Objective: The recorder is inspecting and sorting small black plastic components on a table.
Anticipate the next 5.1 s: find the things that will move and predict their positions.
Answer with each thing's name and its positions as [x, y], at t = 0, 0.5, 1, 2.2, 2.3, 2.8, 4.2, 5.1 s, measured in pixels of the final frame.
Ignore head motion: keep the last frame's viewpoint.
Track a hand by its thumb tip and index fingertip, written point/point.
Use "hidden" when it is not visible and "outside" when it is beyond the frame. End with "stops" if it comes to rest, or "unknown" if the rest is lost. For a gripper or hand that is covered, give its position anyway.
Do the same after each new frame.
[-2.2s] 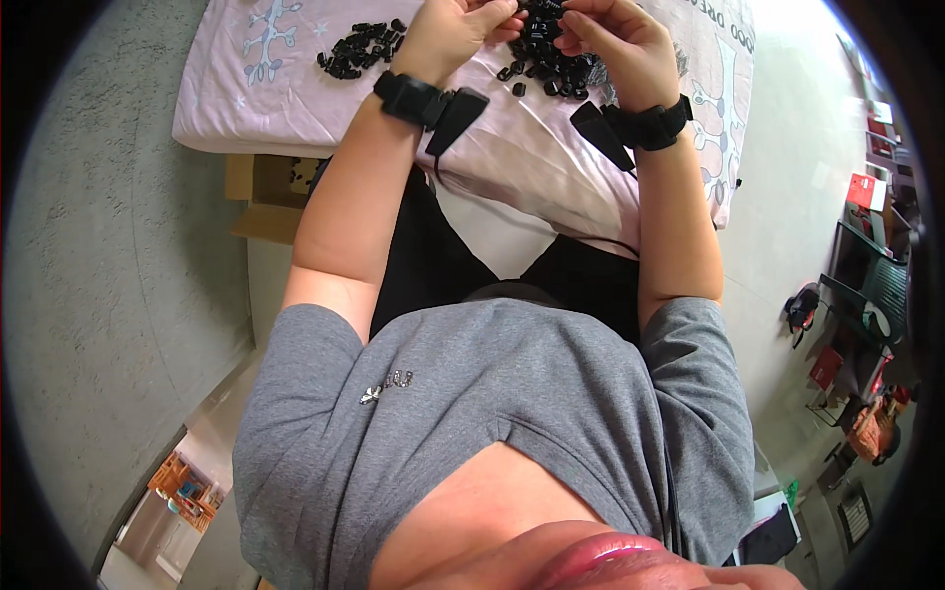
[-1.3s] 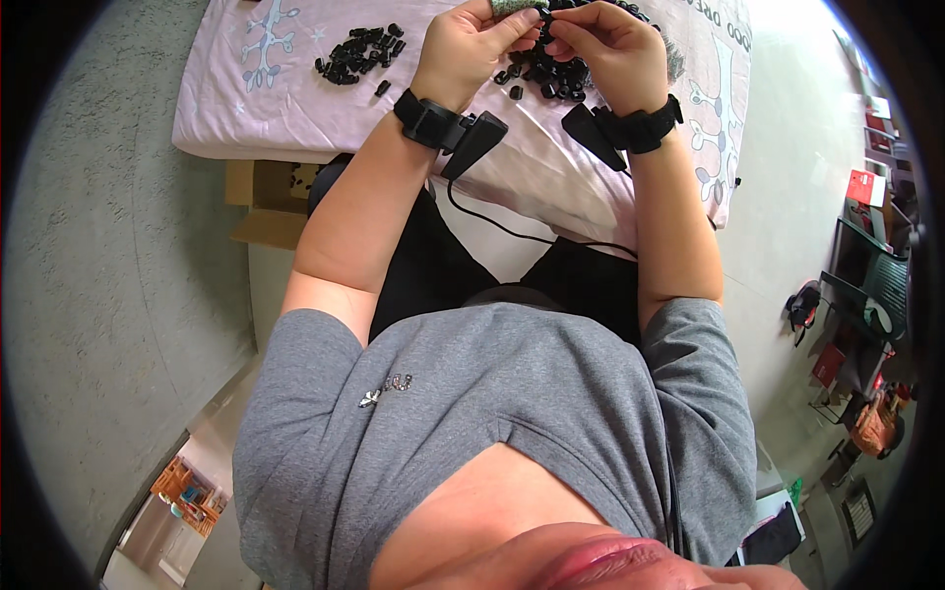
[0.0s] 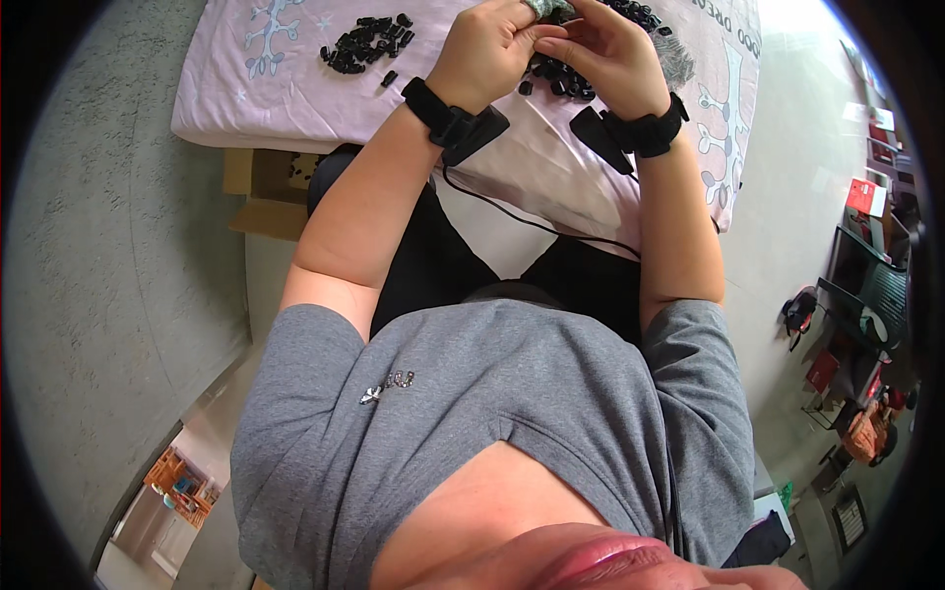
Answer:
left hand: [547, 23]/[561, 7] [537, 24]/[559, 8] [449, 3]/outside [531, 12]/[535, 4] [535, 10]/[540, 9] [535, 10]/[554, 13] outside/[553, 6] [524, 29]/[515, 15]
right hand: [539, 46]/outside [544, 37]/outside [652, 46]/[645, 37] [632, 23]/[631, 27] [627, 19]/[625, 22] [603, 22]/[598, 20] [568, 20]/[564, 5] [597, 6]/outside

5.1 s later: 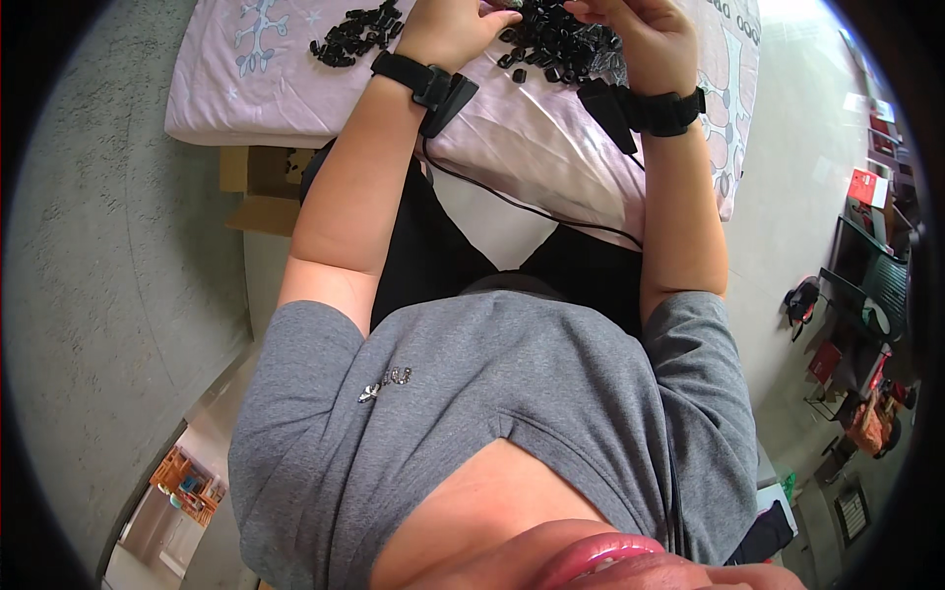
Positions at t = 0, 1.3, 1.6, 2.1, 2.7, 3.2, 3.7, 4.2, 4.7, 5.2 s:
left hand: [518, 16]/[508, 3] [528, 5]/outside outside [543, 3]/outside [407, 5]/outside [481, 7]/outside outside outside [539, 3]/[549, 1] [544, 7]/[551, 1]
right hand: outside [560, 10]/outside [560, 8]/[556, 0] [561, 8]/outside [651, 24]/[648, 13] [658, 22]/[656, 19] [656, 18]/[650, 7] [632, 12]/[628, 3] [580, 1]/outside [576, 5]/outside

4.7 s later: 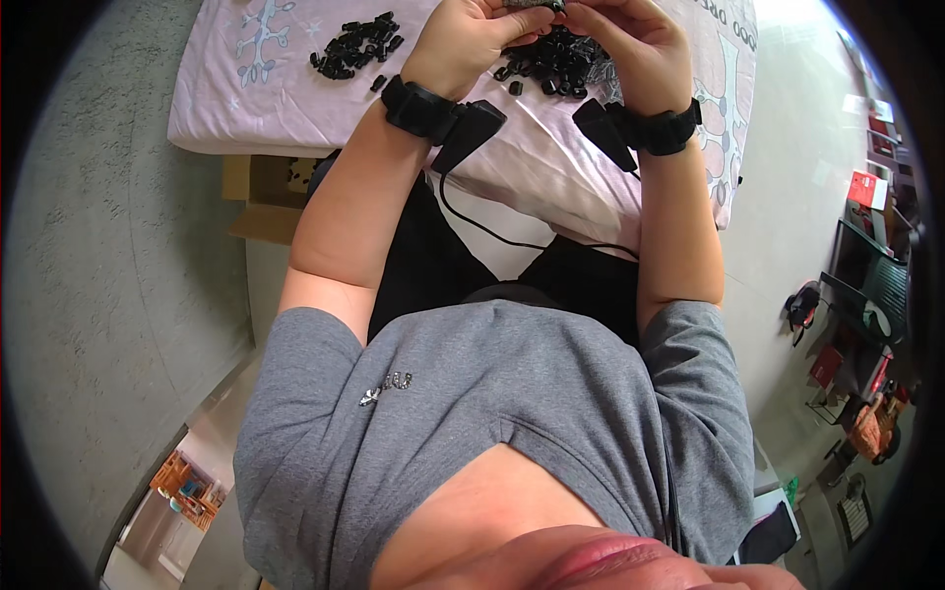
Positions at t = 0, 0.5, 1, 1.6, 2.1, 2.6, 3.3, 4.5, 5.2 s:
left hand: [535, 14]/[544, 12] [540, 18]/[547, 11] [539, 13]/[549, 6] [474, 9]/outside [508, 2]/outside outside [542, 41]/[556, 24] [529, 14]/[536, 10] [546, 17]/[551, 18]
right hand: [575, 11]/[574, 3] [571, 16]/[573, 7] [566, 19]/[568, 8] outside [577, 7]/outside [563, 13]/[557, 3] [556, 17]/[549, 9] stops

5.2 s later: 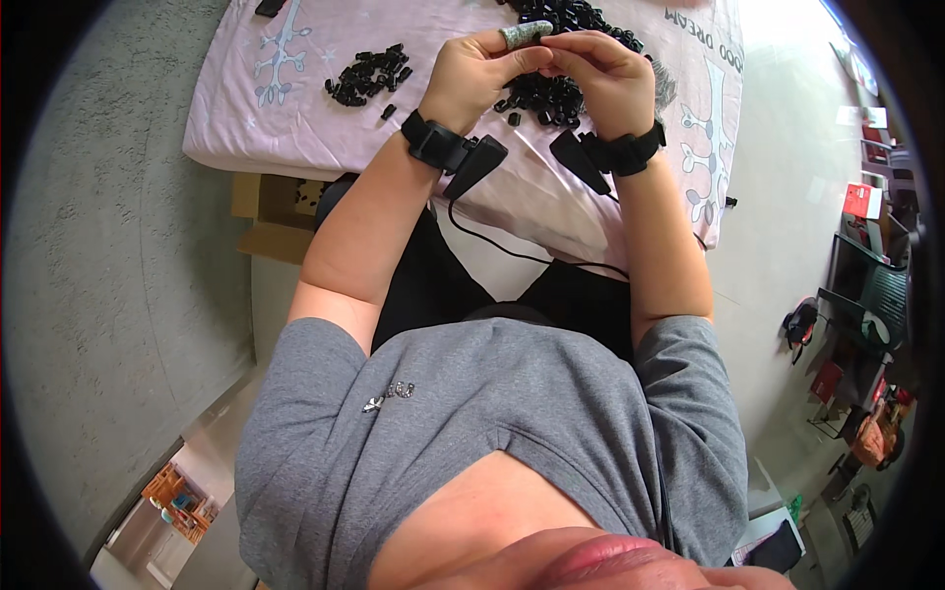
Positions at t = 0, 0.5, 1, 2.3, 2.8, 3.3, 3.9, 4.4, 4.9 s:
small black plastic component: hidden hidden hidden [518, 25] [542, 37] [554, 40] hidden hidden hidden
left hand: [542, 52]/[547, 51] [529, 54]/[540, 61] [385, 55]/[368, 47] [498, 25]/[512, 16] [518, 32]/[525, 20] [531, 45]/[534, 33] [531, 49]/[530, 22] [504, 76]/[497, 68] [500, 74]/[494, 70]
right hand: [554, 52]/[545, 42] [520, 59]/[524, 32] [617, 63]/[618, 54] [562, 41]/[566, 38] [563, 55]/[571, 56] [563, 53]/[575, 58] [552, 62]/[536, 41] [572, 46]/[569, 39] [574, 42]/[572, 35]

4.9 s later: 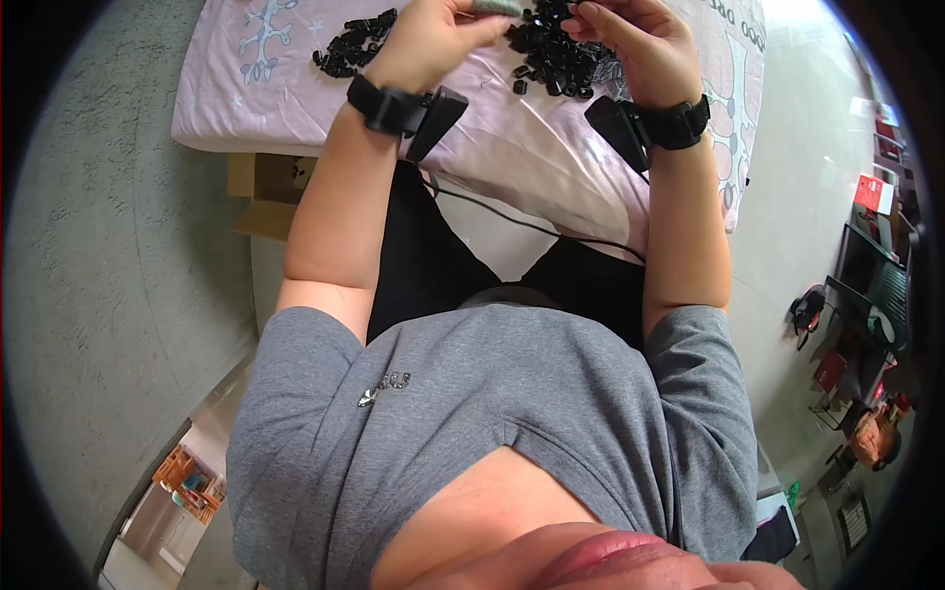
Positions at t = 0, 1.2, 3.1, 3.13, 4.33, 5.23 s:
small black plastic component: hidden [543, 8] hidden hidden [564, 24] hidden
left hand: [504, 40]/[498, 36] [524, 5]/[535, 2] [550, 16]/[559, 7] [549, 15]/[561, 9] [534, 21]/[555, 11] outside
right hand: [586, 6]/outside [561, 16]/[551, 4] [546, 26]/outside [546, 26]/outside [529, 37]/outside [658, 41]/[649, 32]

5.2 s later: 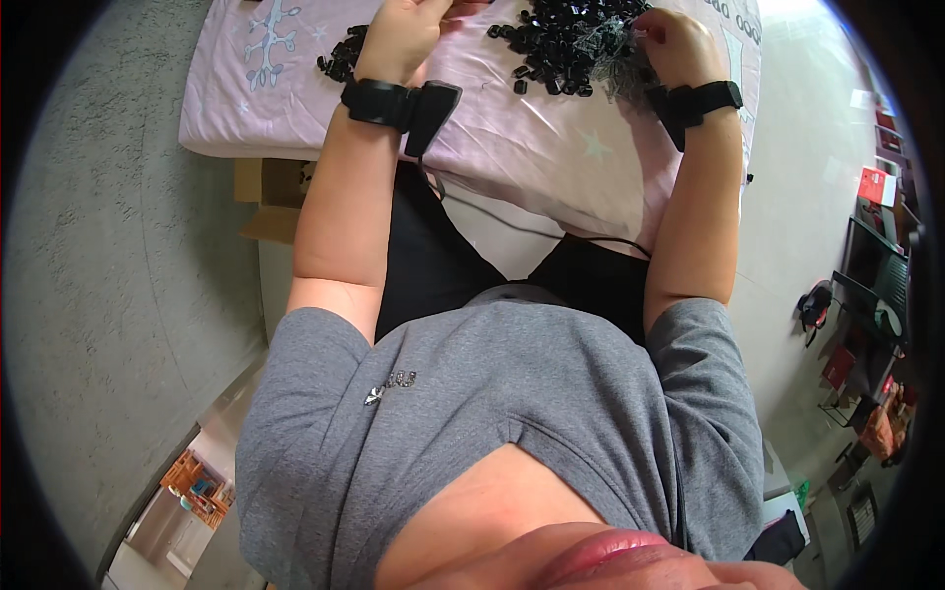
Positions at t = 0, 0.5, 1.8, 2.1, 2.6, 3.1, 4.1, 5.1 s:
small black plastic component: hidden hidden hidden hidden [533, 45] [524, 17] hidden hidden
left hand: outside outside [507, 39]/[510, 8] [518, 69]/[518, 60] [516, 52]/[522, 46] [502, 8]/[521, 15] [520, 23]/[522, 22] [501, 6]/[502, 0]
right hand: [656, 38]/[646, 29] [649, 30]/[632, 17] [641, 14]/[636, 5] [644, 13]/[643, 10] [633, 19]/[630, 7] [542, 42]/[554, 24] [573, 33]/[579, 21] [644, 37]/[637, 26]

